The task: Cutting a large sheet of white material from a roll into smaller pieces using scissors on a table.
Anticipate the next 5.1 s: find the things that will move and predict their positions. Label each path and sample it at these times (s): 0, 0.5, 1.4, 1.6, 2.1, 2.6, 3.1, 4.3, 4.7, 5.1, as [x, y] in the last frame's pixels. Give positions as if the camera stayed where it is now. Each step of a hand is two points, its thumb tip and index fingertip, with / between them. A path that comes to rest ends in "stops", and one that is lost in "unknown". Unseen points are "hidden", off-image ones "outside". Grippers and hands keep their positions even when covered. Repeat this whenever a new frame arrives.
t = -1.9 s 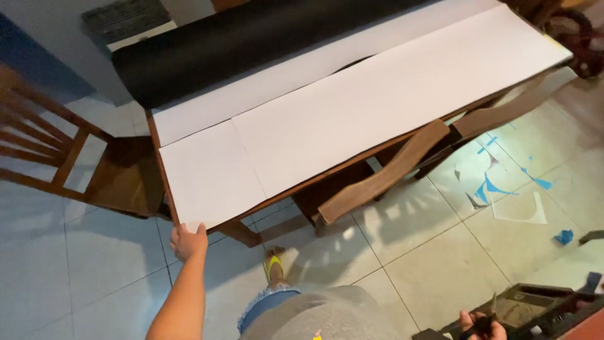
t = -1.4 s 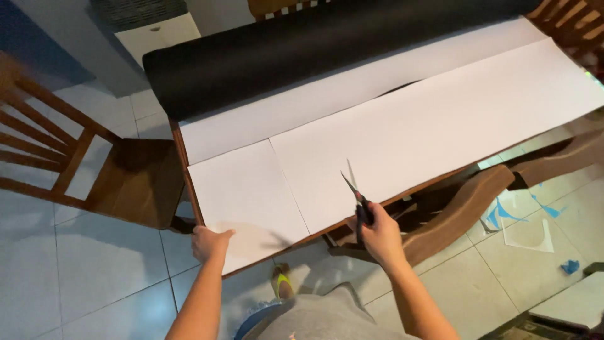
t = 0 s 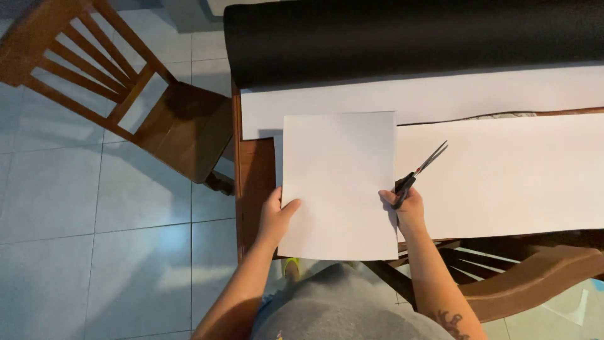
black-handled scissors: [414, 176] [384, 178] [378, 178] [379, 177] [378, 177] [376, 174] [376, 174] [347, 185] [354, 266] [351, 291]
small white rectangular cut sheet: [339, 185] [327, 191] [322, 189] [322, 188] [322, 187] [321, 187] [320, 185] [287, 195] [287, 191] [288, 189]
long white strip of material: [472, 178] [472, 178] [472, 178] [472, 178] [472, 178] [472, 178] [472, 178] [436, 175] [446, 186] [446, 186]
left hand: [304, 202]/[293, 188] [282, 201]/[278, 199] [258, 187]/[273, 187] [258, 186]/[272, 186] [261, 187]/[273, 188] [262, 190]/[273, 191] [261, 189]/[273, 189] [245, 204]/[239, 204] [308, 218]/[304, 198] [322, 218]/[318, 196]
right hand: [377, 192]/[392, 193] [365, 191]/[375, 185] [364, 186]/[373, 181] [364, 186]/[372, 180] [364, 185]/[373, 179] [365, 183]/[372, 178] [366, 187]/[375, 183] [339, 197]/[347, 193] [343, 284]/[350, 280] [341, 302]/[350, 315]

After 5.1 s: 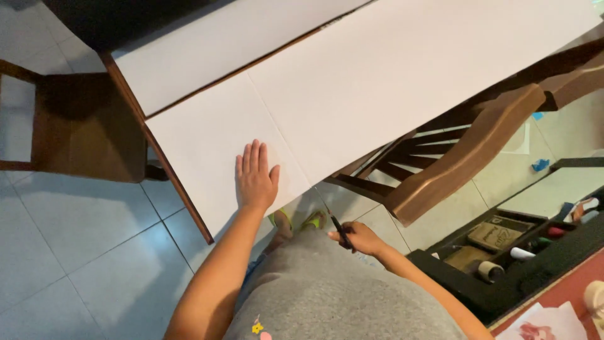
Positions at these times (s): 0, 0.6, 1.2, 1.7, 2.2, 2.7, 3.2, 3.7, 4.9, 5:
black-handled scissors: [334, 221] [323, 209] [321, 208] [314, 197] [311, 195] [310, 189] [307, 182] [304, 178] [295, 163] [293, 159]
right hand: [327, 235]/[340, 241] [316, 224]/[329, 232] [314, 222]/[330, 232] [305, 212]/[322, 224] [302, 207]/[320, 222] [299, 204]/[317, 216] [297, 197]/[313, 208] [294, 192]/[308, 200] [298, 179]/[299, 192] [292, 172]/[297, 190]

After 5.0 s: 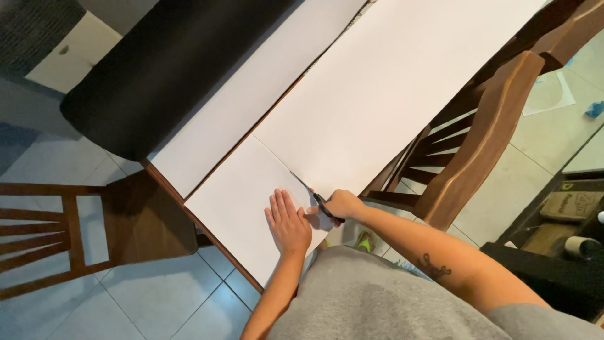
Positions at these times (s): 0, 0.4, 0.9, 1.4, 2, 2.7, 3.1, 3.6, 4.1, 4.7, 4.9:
black-handled scissors: [316, 196] [313, 193] [308, 189] [303, 185] [293, 175] [280, 163] [278, 159] [272, 153] [264, 147] [287, 180] [286, 185]
left hand: [301, 210]/[285, 192] [299, 210]/[285, 193] [299, 212]/[284, 193] [299, 210]/[284, 193] [299, 208]/[285, 195] [299, 209]/[284, 193] [299, 208]/[283, 190] [299, 208]/[282, 191] [299, 208]/[282, 191] [235, 242]/[218, 245] [228, 248]/[219, 248]
right hand: [319, 208]/[329, 223] [316, 206]/[324, 219] [310, 200]/[319, 213] [304, 193]/[313, 206] [293, 186]/[304, 198] [280, 171]/[291, 186] [268, 172]/[291, 181] [262, 167]/[286, 175] [256, 162]/[280, 168] [304, 192]/[306, 185] [302, 194]/[300, 184]

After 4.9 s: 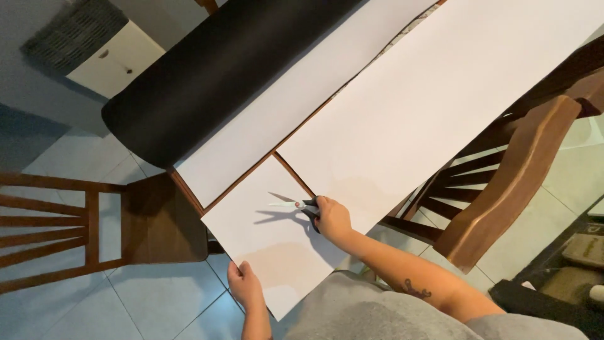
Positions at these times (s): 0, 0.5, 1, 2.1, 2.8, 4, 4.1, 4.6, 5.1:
black-handled scissors: [304, 206] [304, 213] [384, 126] [336, 173] [336, 177] stops
small white rectangular cut sheet: [274, 232] [270, 248] [326, 172] [300, 216] [293, 222] stops
left hand: [241, 264]/[231, 263] [236, 281]/[239, 289] [291, 205]/[282, 203] [268, 240]/[263, 244] [245, 246]/[241, 243] [231, 279]/[253, 261] [236, 290]/[261, 270] [259, 301]/[278, 290] [227, 252]/[241, 240]
right hand: [319, 217]/[317, 206] [320, 227]/[316, 222] [366, 151]/[374, 137] [344, 187]/[344, 183] [334, 195]/[341, 186] [334, 195]/[337, 183] stops

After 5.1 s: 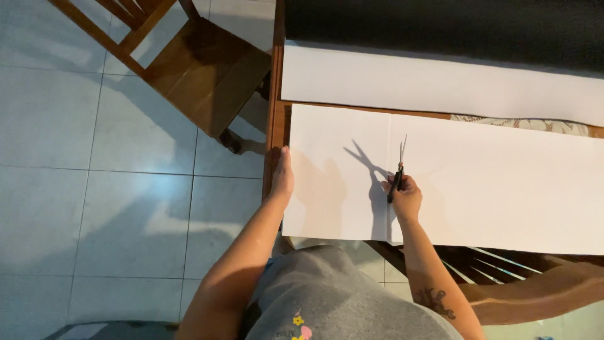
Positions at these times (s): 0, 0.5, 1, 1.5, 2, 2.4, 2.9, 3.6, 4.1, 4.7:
black-handled scissors: [398, 174] [393, 174] [387, 169] [385, 171] [403, 214] [375, 287] [363, 260] [365, 259] [370, 257] [374, 241]
small white rectangular cut sheet: [338, 174] [335, 175] [330, 170] [324, 170] [327, 164] stops
long white strip of material: [467, 184] [455, 182] [462, 188] [473, 190] [534, 188] stops
left hand: [283, 146]/[287, 148] [287, 159]/[276, 160] [283, 159]/[271, 161] [275, 164]/[262, 163] [315, 179]/[311, 162] [355, 198]/[359, 176] stops
right hand: [380, 184]/[391, 179] [376, 182]/[387, 178] [375, 182]/[384, 177] [373, 183]/[382, 179] [385, 226]/[392, 225] [366, 296]/[370, 310] [352, 271]/[356, 283] [353, 267]/[359, 284] [357, 262]/[364, 282] [360, 247]/[365, 267]

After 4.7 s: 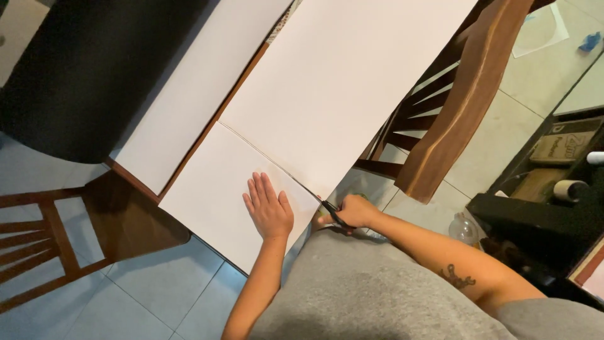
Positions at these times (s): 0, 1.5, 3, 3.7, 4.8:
black-handled scissors: [326, 205] [300, 187] [278, 171] [264, 163] [254, 156]
right hand: [319, 223]/[342, 228] [305, 201]/[314, 210] [284, 181]/[292, 192] [266, 175]/[280, 186] [242, 169]/[269, 175]

